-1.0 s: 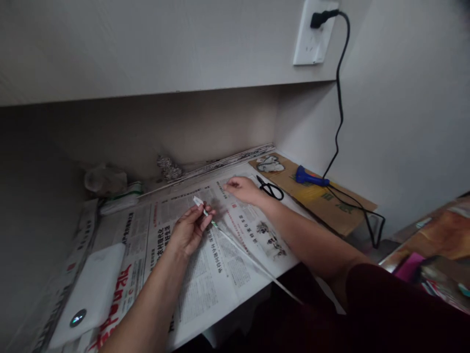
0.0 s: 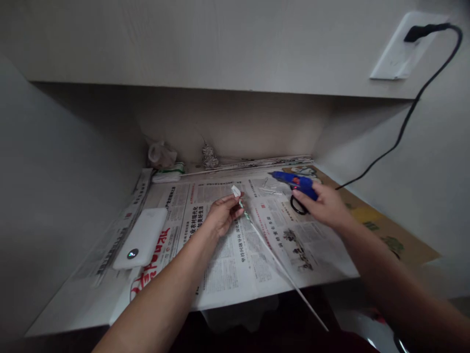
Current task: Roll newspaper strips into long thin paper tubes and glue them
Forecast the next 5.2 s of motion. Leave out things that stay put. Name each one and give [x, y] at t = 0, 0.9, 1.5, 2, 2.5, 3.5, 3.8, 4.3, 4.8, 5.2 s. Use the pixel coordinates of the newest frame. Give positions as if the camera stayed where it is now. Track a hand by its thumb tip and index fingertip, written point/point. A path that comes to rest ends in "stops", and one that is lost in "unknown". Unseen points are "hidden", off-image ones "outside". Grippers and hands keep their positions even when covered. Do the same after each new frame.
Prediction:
long thin rolled newspaper tube: [270, 250] [265, 242] [265, 241] [264, 240] [264, 240] [268, 243] [268, 243] [267, 243] [269, 244] [273, 248]
blue hot glue gun: [324, 198] [257, 196] [256, 197] [258, 196] [259, 197] [287, 209] [266, 207] [264, 207] [272, 206] [362, 204]
left hand: [240, 198]/[242, 194] [235, 195]/[231, 190] [235, 195]/[231, 189] [235, 195]/[230, 188] [235, 194]/[229, 188] [241, 195]/[235, 190] [243, 197]/[237, 190] [243, 197]/[237, 191] [243, 197]/[238, 191] [244, 198]/[241, 194]

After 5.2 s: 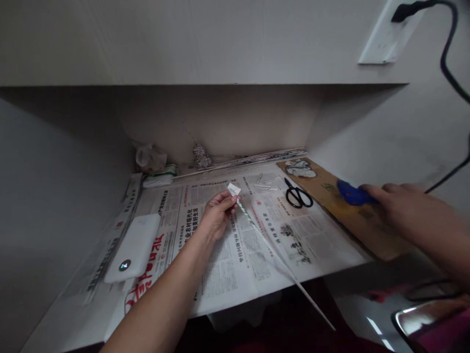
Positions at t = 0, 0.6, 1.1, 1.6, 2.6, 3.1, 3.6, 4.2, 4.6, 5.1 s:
long thin rolled newspaper tube: [270, 246] [269, 246] [272, 238] [275, 237] [270, 237] [276, 236] stops
blue hot glue gun: [356, 195] [339, 189] stops
right hand: [374, 201]/[361, 194] [331, 189]/[334, 190] [235, 210]/[246, 218] [239, 208]/[242, 219] [239, 203]/[238, 213] [241, 202]/[241, 203] [239, 205]/[237, 204] [239, 206]/[234, 200] stops

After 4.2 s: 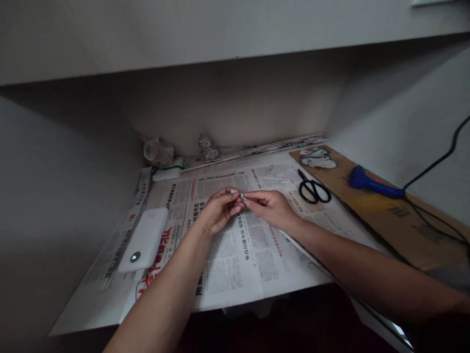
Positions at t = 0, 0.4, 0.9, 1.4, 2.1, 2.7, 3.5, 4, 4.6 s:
long thin rolled newspaper tube: [285, 234] [283, 233] [284, 234] [287, 236] [283, 234] [280, 234] [270, 236] [259, 232] [253, 218]
left hand: [239, 195]/[237, 193] [239, 193]/[236, 193] [240, 195]/[237, 191] [237, 195]/[238, 189] [242, 195]/[242, 194] [242, 196]/[242, 196] [227, 183]/[234, 186] [209, 178]/[213, 182] [214, 179]/[218, 183]

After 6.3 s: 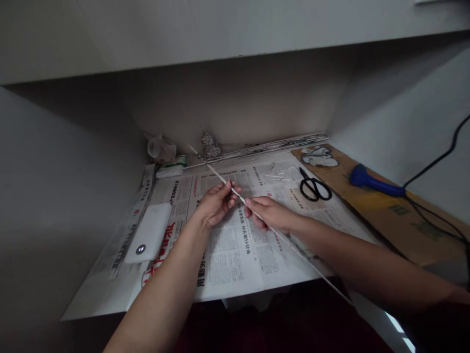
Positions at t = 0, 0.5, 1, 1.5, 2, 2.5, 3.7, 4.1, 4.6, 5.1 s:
long thin rolled newspaper tube: [253, 211] [255, 210] [254, 210] [245, 200] [247, 202] [245, 197] [241, 196] stops
left hand: [231, 183]/[234, 184] [227, 179]/[232, 182] [242, 191]/[244, 188] [234, 185]/[236, 182] [235, 186]/[236, 182] [246, 195]/[243, 190] [241, 193]/[241, 186] [242, 193]/[242, 184] [242, 193]/[242, 187] [243, 193]/[243, 190]

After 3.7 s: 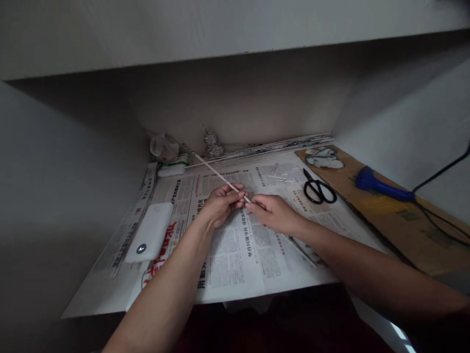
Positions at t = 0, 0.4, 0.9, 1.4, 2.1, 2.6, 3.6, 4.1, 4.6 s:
long thin rolled newspaper tube: [245, 197] [246, 197] [246, 197] [244, 196] [247, 196] [248, 198] [251, 203] [254, 206] [259, 211]
left hand: [244, 194]/[244, 187] [245, 194]/[245, 185] [246, 194]/[245, 188] [247, 194]/[246, 191] [242, 191]/[244, 189] [240, 188]/[244, 187] [240, 186]/[244, 187] stops

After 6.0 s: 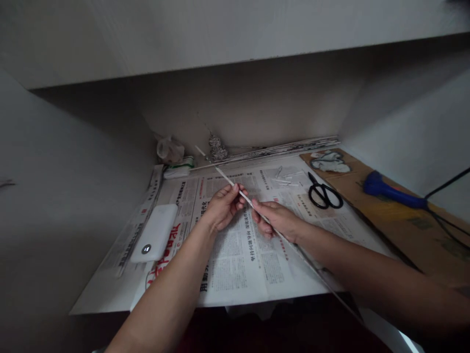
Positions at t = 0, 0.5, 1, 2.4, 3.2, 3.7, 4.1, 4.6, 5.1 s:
long thin rolled newspaper tube: [261, 216] [259, 213] [261, 215] [271, 221] [268, 224] [268, 221] [266, 224] [268, 224] [270, 225]
left hand: [241, 188]/[244, 189] [249, 196]/[250, 196] [248, 195]/[250, 196] [248, 196]/[250, 197] [249, 196]/[250, 198] [249, 197]/[249, 198] [248, 196]/[248, 198] [249, 196]/[249, 199] [246, 191]/[248, 196]
right hand: [253, 199]/[256, 219] [253, 200]/[252, 215] [252, 203]/[254, 216] [254, 201]/[260, 216] [253, 203]/[255, 217] [250, 209]/[254, 218] [252, 204]/[253, 218] stops

